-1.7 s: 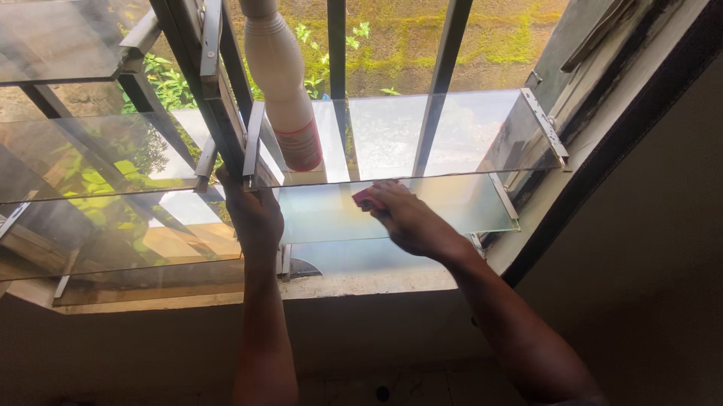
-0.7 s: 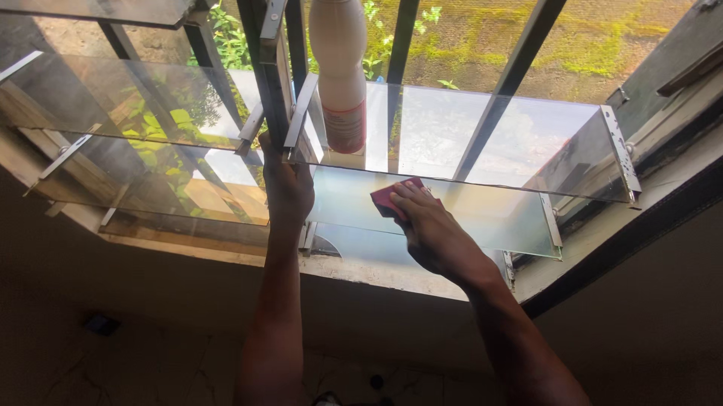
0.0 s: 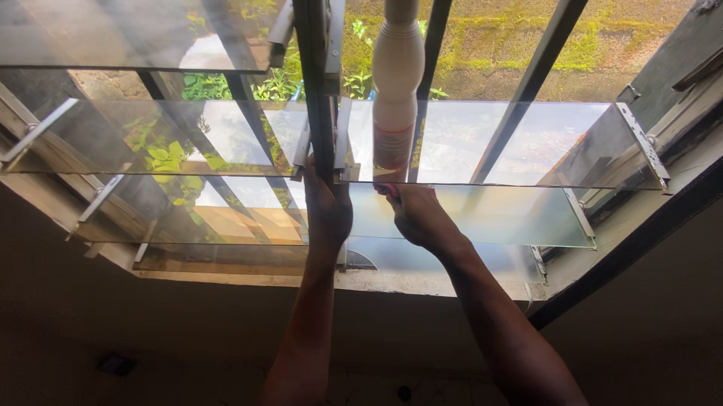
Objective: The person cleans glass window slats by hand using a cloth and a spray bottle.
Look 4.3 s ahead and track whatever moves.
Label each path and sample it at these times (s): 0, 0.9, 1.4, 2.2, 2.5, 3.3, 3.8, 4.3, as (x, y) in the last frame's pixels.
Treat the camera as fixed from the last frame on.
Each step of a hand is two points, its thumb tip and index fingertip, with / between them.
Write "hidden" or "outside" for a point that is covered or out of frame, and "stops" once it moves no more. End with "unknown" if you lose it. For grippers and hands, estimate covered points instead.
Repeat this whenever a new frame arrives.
white spray bottle with pink label: (396, 81) (396, 81) (411, 72) (416, 277) (414, 313) (355, 366) (315, 397) (264, 393)
folded maroon cloth: (386, 191) (449, 215) (486, 214) (475, 233) (475, 261) (422, 310) (383, 351) (368, 362)
left hand: (345, 172)/(316, 148) (417, 122)/(351, 74) (453, 107)/(397, 54) (454, 296)/(431, 272) (429, 316)/(407, 280) (333, 348)/(310, 285) (292, 394)/(246, 339) (257, 377)/(202, 339)
right hand: (386, 194)/(377, 185) (470, 205)/(444, 196) (511, 200)/(480, 191) (507, 223)/(475, 209) (501, 254)/(472, 237) (444, 306)/(422, 290) (403, 347)/(386, 328) (388, 358)/(371, 344)

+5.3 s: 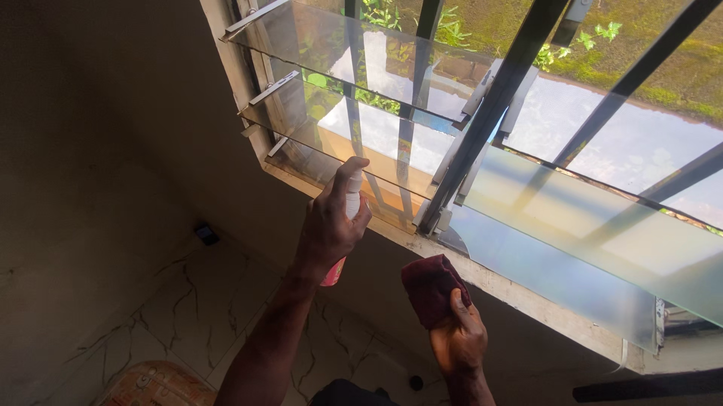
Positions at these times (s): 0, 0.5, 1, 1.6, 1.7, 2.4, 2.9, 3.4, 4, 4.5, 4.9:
white spray bottle with pink label: (342, 226) (332, 228) (328, 217) (311, 208) (310, 208) (302, 210) (283, 190) (258, 164) (247, 161) (226, 146) (217, 146)
folded maroon cloth: (433, 289) (426, 285) (425, 288) (425, 290) (425, 290) (417, 268) (422, 175) (413, 142) (386, 115) (359, 121) (344, 107)
left hand: (367, 199)/(362, 156) (353, 200)/(343, 151) (347, 191)/(334, 147) (326, 183)/(310, 140) (324, 182)/(306, 140) (315, 183)/(292, 142) (297, 167)/(273, 123) (274, 146)/(252, 101) (262, 141)/(241, 101) (240, 127)/(215, 86) (233, 126)/(202, 84)
right hand: (459, 290)/(441, 270) (453, 285)/(433, 267) (452, 290)/(432, 270) (453, 291)/(433, 271) (452, 292)/(433, 272) (448, 268)/(425, 247) (448, 172)/(431, 149) (434, 141)/(428, 121) (388, 123)/(383, 110) (359, 126)/(354, 120) (339, 113)/(342, 110)

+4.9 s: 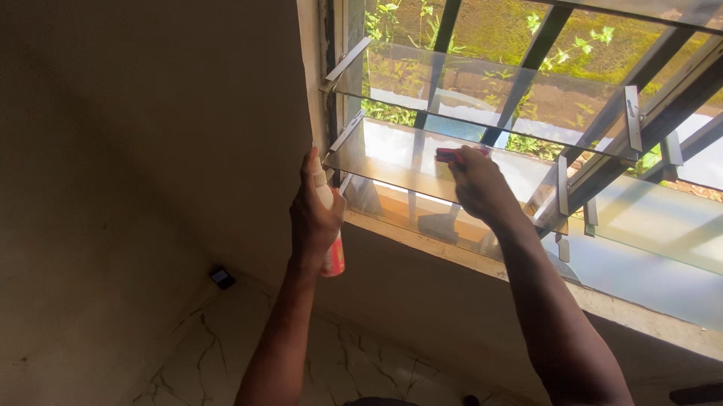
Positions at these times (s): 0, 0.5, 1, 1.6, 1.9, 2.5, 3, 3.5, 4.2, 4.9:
white spray bottle with pink label: (325, 214) (329, 234) (324, 238) (315, 244) (316, 251) (356, 258) (392, 266) (430, 270) (410, 293) (382, 255)
folded maroon cloth: (454, 156) (410, 138) (384, 123) (348, 154) (344, 166) (402, 188) (469, 207) (537, 234) (465, 187) (514, 196)
left hand: (335, 188)/(310, 149) (341, 213)/(316, 172) (337, 218)/(312, 177) (327, 218)/(296, 182) (327, 224)/(295, 186) (368, 228)/(340, 185) (397, 247)/(373, 195) (438, 249)/(406, 210) (428, 269)/(385, 230) (400, 237)/(368, 186)
right hand: (451, 163)/(447, 158) (397, 142)/(404, 144) (364, 119)/(372, 125) (330, 170)/(319, 152) (346, 187)/(325, 159) (416, 217)/(375, 189) (477, 241)/(443, 215) (561, 271)/(515, 236) (460, 206)/(443, 185) (516, 208)/(505, 189)

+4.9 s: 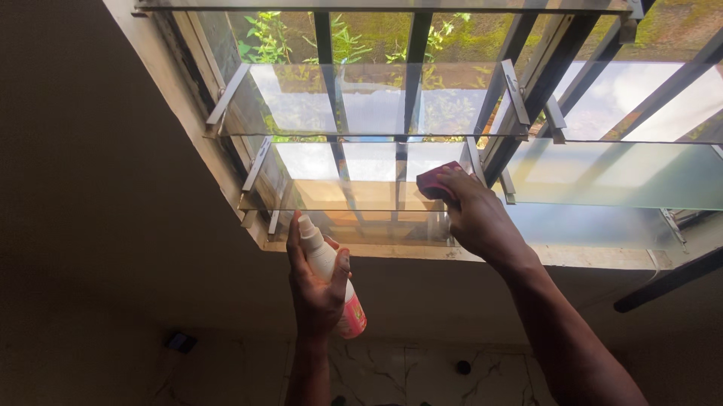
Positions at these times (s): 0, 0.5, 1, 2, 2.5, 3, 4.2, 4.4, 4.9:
white spray bottle with pink label: (332, 277) (315, 268) (310, 268) (346, 264) (346, 267) (344, 270) (362, 282) (368, 290) (375, 303)
folded maroon cloth: (438, 182) (435, 154) (407, 150) (429, 164) (450, 153) (443, 154) (453, 194) (438, 189) (431, 167)
left hand: (345, 253)/(298, 213) (333, 248)/(298, 202) (330, 249)/(299, 201) (363, 243)/(329, 201) (363, 245)/(330, 203) (362, 250)/(328, 209) (377, 262)/(345, 221) (383, 267)/(346, 229) (387, 276)/(346, 243)
right hand: (443, 193)/(428, 178) (442, 167)/(433, 159) (415, 159)/(396, 143) (440, 167)/(421, 157) (461, 159)/(457, 157) (456, 170)/(442, 153) (472, 218)/(448, 189) (460, 216)/(428, 192) (440, 182)/(415, 169)

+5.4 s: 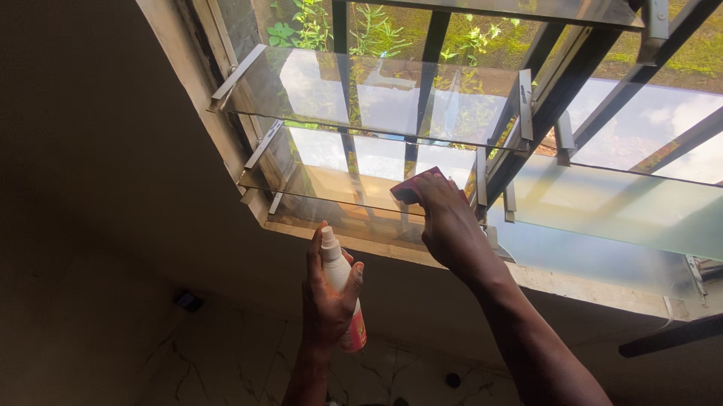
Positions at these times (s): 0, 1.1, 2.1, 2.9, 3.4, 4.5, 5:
white spray bottle with pink label: (341, 289) (279, 264) (268, 245) (265, 248) (261, 253) (220, 255) (214, 256)
folded maroon cloth: (417, 187) (394, 175) (415, 170) (370, 145) (307, 156) (303, 123) (279, 132)
left hand: (359, 265)/(324, 225) (296, 245)/(266, 205) (290, 231)/(269, 187) (288, 236)/(270, 187) (283, 239)/(265, 193) (242, 238)/(215, 196) (234, 238)/(207, 198)
right hand: (431, 204)/(406, 192) (405, 191)/(380, 185) (413, 176)/(412, 160) (370, 155)/(365, 147) (300, 173)/(297, 162) (290, 128)/(292, 133) (268, 139)/(270, 138)

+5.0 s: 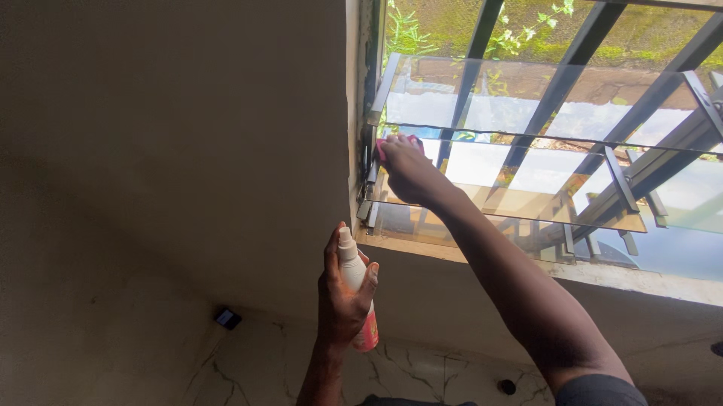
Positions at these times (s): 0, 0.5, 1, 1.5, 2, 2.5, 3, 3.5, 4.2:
white spray bottle with pink label: (357, 288) (369, 289) (391, 291) (454, 296) (504, 306) (539, 323) (534, 337) (513, 333) (474, 330)
folded maroon cloth: (395, 147) (378, 189) (421, 211) (518, 227) (588, 238) (639, 251) (666, 289) (612, 276) (565, 299)
left hand: (375, 267)/(342, 224) (388, 267)/(354, 227) (407, 267)/(370, 229) (473, 276)/(437, 230) (523, 287)/(491, 241) (557, 301)/(521, 255) (548, 313)/(512, 268) (528, 313)/(492, 266) (493, 311)/(462, 267)
right hand: (385, 155)/(382, 154) (367, 211)/(352, 195) (418, 235)/(394, 204) (515, 248)/(488, 215) (597, 258)/(564, 225) (646, 275)/(620, 243) (685, 301)/(666, 274) (653, 279)/(626, 249) (602, 308)/(576, 280)

